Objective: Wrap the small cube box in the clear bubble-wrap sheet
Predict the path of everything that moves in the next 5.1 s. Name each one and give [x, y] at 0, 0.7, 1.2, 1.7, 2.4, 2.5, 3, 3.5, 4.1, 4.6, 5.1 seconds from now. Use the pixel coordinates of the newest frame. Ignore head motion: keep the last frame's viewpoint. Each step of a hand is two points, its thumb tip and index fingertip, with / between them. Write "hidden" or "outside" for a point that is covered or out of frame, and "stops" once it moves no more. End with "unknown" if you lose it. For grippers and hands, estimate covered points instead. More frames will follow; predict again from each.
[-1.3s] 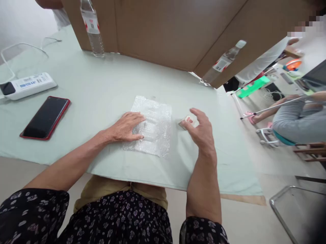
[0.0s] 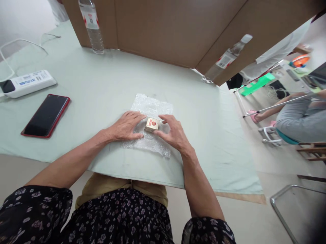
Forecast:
clear bubble-wrap sheet: [150, 125] [150, 125] [151, 122] [152, 115] [151, 116] stops
left hand: [143, 136]/[147, 119] [144, 127]/[145, 123] [147, 137]/[146, 128] [150, 127]/[146, 128] [151, 126]/[143, 127] [151, 126]/[143, 127] [150, 125]/[143, 126] [152, 125]/[144, 126] [136, 119]/[131, 115] [135, 124]/[126, 125] [139, 125]/[136, 122]
right hand: [155, 130]/[157, 119] [153, 145]/[155, 145] [158, 143]/[155, 145] [159, 125]/[157, 126] [160, 122]/[158, 123] [159, 123]/[157, 123] [157, 126]/[158, 125] [153, 129]/[150, 130] [146, 133]/[144, 126] stops

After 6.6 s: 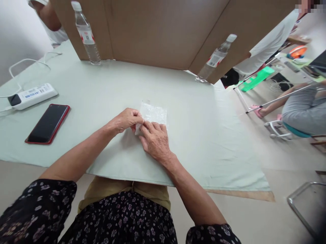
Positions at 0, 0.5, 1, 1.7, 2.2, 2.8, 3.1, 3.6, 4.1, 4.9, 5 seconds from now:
clear bubble-wrap sheet: [152, 119] [154, 121] [154, 122] [149, 118] [148, 116] [148, 117] [148, 118] [150, 118] [151, 122] [148, 131] [149, 130]
left hand: [141, 122]/[139, 121] [145, 128]/[148, 130] [145, 130]/[149, 129] [147, 130]/[151, 124] [152, 125]/[151, 122] [146, 128]/[150, 120] [146, 128]/[152, 121] [146, 128]/[152, 125] [146, 128]/[144, 116] [147, 129]/[146, 126] [149, 128]/[146, 126]
right hand: [141, 135]/[140, 129] [162, 124]/[160, 123] [158, 128]/[168, 118] [151, 125]/[156, 115] [150, 135]/[147, 117] [151, 140]/[147, 123] [159, 123]/[162, 118] [148, 116]/[151, 116] [149, 122]/[149, 124] [150, 134]/[147, 126] [149, 134]/[147, 126]

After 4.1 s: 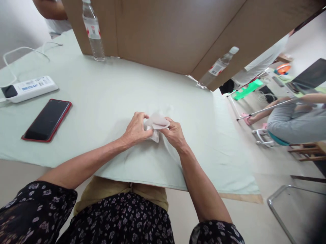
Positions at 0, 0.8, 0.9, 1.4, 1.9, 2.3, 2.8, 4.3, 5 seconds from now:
clear bubble-wrap sheet: [156, 125] [153, 133] [154, 133] [155, 132] [155, 132] [152, 136] [151, 136] [153, 135] [152, 134]
left hand: [150, 130]/[149, 118] [152, 132]/[151, 128] [154, 131]/[151, 128] [155, 135]/[155, 131] [154, 133]/[152, 130] [156, 127]/[153, 130] [158, 129]/[154, 131] [155, 131]/[156, 129] [155, 127]/[152, 132]
right hand: [155, 126]/[154, 127] [155, 137]/[151, 129] [154, 137]/[152, 129] [157, 130]/[156, 132] [150, 140]/[154, 127] [149, 143]/[150, 132] [152, 137]/[155, 133] [160, 121]/[160, 124] [158, 125]/[158, 126]

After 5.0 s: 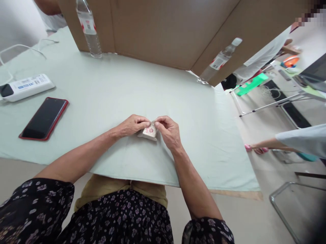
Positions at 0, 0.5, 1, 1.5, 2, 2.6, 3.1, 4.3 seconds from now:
clear bubble-wrap sheet: [149, 131] [147, 130] [147, 127] [148, 128] [148, 127] [147, 128] [147, 127] [156, 128]
left hand: [152, 124]/[150, 129] [150, 123]/[143, 129] [148, 119]/[148, 123] [149, 122]/[148, 123] [143, 115]/[143, 114] [145, 120]/[145, 120] [144, 121]/[143, 119] [151, 137]/[155, 119]
right hand: [155, 122]/[155, 123] [148, 136]/[149, 130] [148, 131]/[149, 126] [149, 133]/[149, 124] [156, 128]/[158, 117] [148, 133]/[147, 124] [153, 129]/[156, 114] [170, 120]/[167, 121]

